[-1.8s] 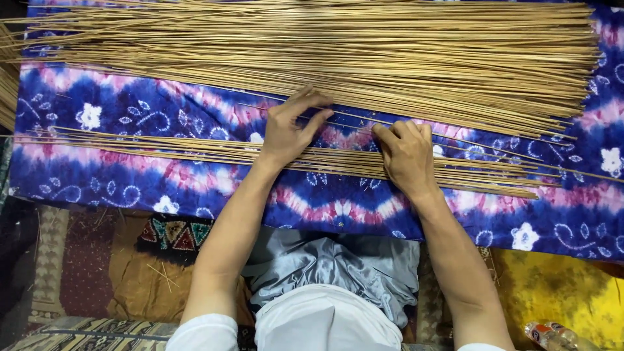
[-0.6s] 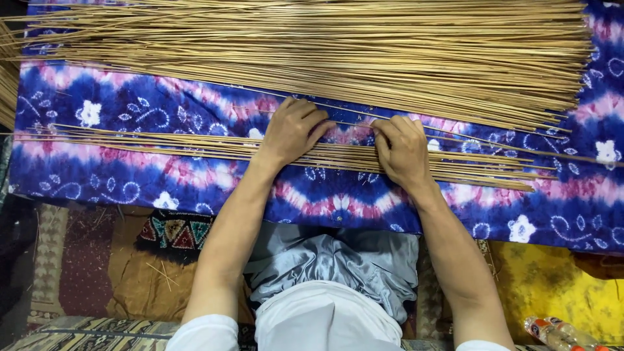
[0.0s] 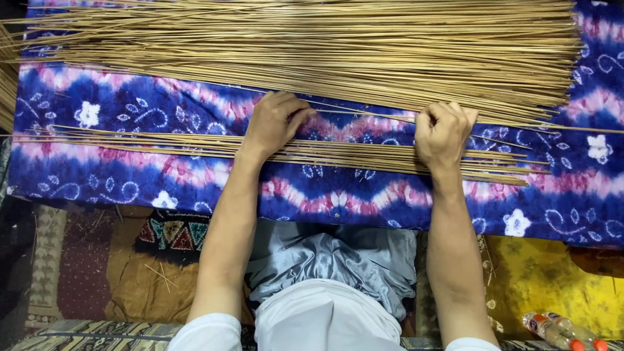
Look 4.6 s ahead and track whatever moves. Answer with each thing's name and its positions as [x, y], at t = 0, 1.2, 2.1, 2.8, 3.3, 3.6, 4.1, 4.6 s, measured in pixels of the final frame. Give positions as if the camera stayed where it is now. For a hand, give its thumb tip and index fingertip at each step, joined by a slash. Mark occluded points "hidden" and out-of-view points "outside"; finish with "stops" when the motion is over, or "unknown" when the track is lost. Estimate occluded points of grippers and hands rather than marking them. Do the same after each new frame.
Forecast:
single thin reed stick: [439, 115] [445, 115] [458, 175] [476, 278] [470, 291] [434, 306] [421, 333] [432, 335]
left hand: [311, 111]/[308, 113] [292, 94]/[294, 98] [298, 162]/[300, 157] [300, 248]/[311, 249] [280, 267]/[290, 269] [304, 285]/[309, 282] [319, 302]/[319, 299] [347, 296]/[344, 294]
right hand: [424, 113]/[423, 122] [437, 110]/[435, 122] [399, 163]/[401, 163] [355, 253]/[345, 246] [355, 271]/[351, 265] [330, 289]/[329, 283] [338, 305]/[334, 300] [362, 303]/[350, 296]

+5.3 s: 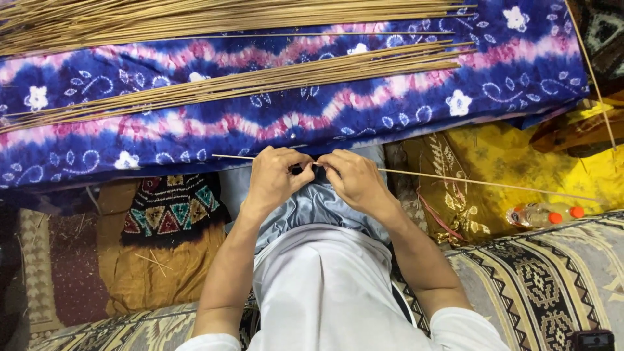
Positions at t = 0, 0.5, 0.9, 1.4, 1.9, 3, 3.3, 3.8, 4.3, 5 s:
single thin reed stick: [405, 173] [407, 155] [404, 152] [403, 140] [409, 137] [394, 100] [389, 83] [379, 70] [376, 68] [376, 66]
left hand: [316, 163]/[310, 165] [310, 152]/[309, 152] [306, 149]/[303, 150] [309, 142]/[303, 145] [305, 139]/[309, 135] [254, 114]/[262, 111] [246, 91]/[254, 88] [247, 78]/[243, 82] [255, 83]/[247, 88] [231, 90]/[231, 94]
right hand: [330, 167]/[321, 165] [327, 152]/[319, 153] [331, 148]/[322, 148] [338, 137]/[329, 138] [342, 133]/[331, 135] [319, 103]/[323, 112] [314, 89]/[315, 95] [310, 81]/[310, 81] [309, 77]/[308, 80] [310, 73]/[314, 77]

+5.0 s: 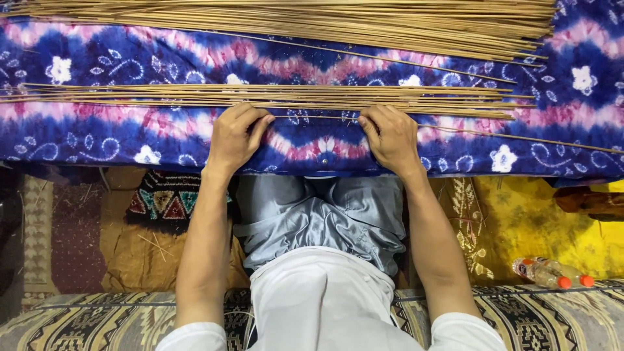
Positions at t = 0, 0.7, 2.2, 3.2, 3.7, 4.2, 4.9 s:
single thin reed stick: [434, 128] [436, 128] [421, 128] [356, 135] [350, 130] stops
left hand: [270, 115]/[269, 119] [301, 118]/[297, 118] [270, 131]/[266, 133] [317, 133]/[316, 132] [324, 128]/[324, 128] stops
right hand: [360, 116]/[361, 118] [358, 118]/[360, 119] [355, 124]/[366, 131] [361, 131]/[366, 134] [350, 127]/[356, 133] [351, 124]/[356, 131] [344, 127]/[355, 134]

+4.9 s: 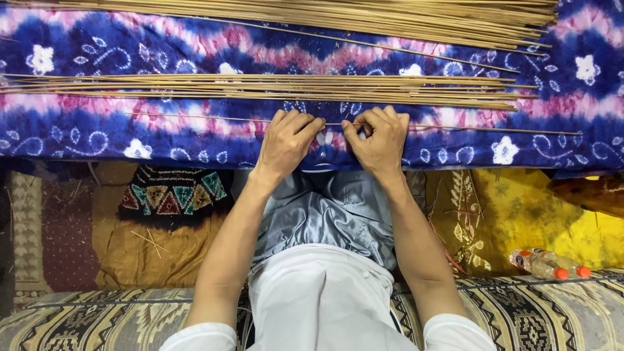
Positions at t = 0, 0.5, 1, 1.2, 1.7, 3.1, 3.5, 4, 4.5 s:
right hand: [343, 123]/[355, 130] [348, 125]/[358, 132] [347, 125]/[356, 133] [349, 125]/[357, 132] [344, 126]/[356, 134] [342, 128]/[356, 136] [343, 129]/[356, 136] [333, 128]/[347, 136] [399, 131]/[400, 134]

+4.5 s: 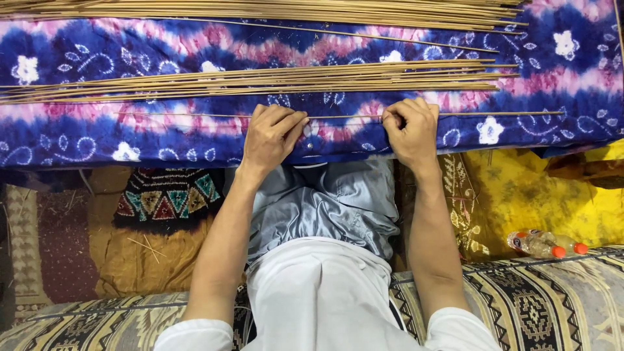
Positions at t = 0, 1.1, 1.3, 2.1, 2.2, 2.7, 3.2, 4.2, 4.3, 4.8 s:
single thin reed stick: [336, 117] [259, 130] [237, 136] [231, 124] [233, 120] [251, 86] [257, 80] hidden hidden hidden
small bundle of reed sticks: [244, 82] [244, 82] [244, 82] [244, 82] [244, 82] [244, 82] [248, 77] [255, 78] [255, 78] [264, 75]
left hand: [304, 117]/[304, 118] [281, 129]/[279, 129] [305, 135]/[304, 130] [286, 120]/[285, 121] [293, 119]/[291, 118] [288, 85]/[290, 82] [291, 75]/[291, 71] [334, 85]/[334, 82] [334, 85]/[335, 82] [350, 87]/[349, 83]
right hand: [384, 115]/[386, 117] [363, 122]/[367, 124] [345, 128]/[347, 128] [361, 116]/[364, 113] [359, 115]/[362, 111] [372, 82]/[374, 82] [388, 69]/[385, 62] [388, 82]/[391, 81] [388, 82]/[391, 82] [446, 78]/[446, 81]

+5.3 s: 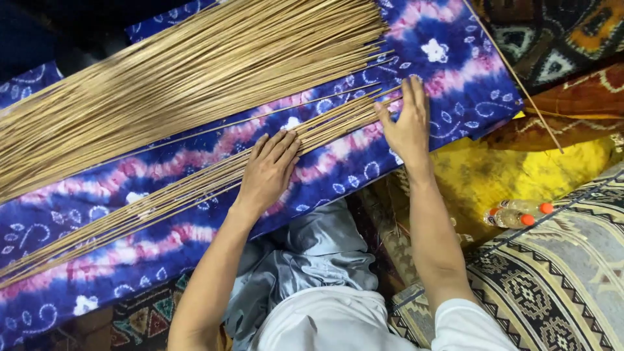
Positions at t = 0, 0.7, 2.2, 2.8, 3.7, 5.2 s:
small bundle of reed sticks: [195, 185] [186, 189] [184, 188] [185, 191] [188, 186] [186, 195]
left hand: [298, 157]/[301, 142] [297, 157]/[303, 141] [313, 164]/[311, 141] [325, 160]/[328, 137] [338, 161]/[339, 134] [282, 167]/[279, 145]
right hand: [376, 106]/[403, 84] [349, 119]/[379, 91] [329, 136]/[356, 100] [331, 137]/[357, 100] [338, 134]/[365, 100] [343, 130]/[362, 100]

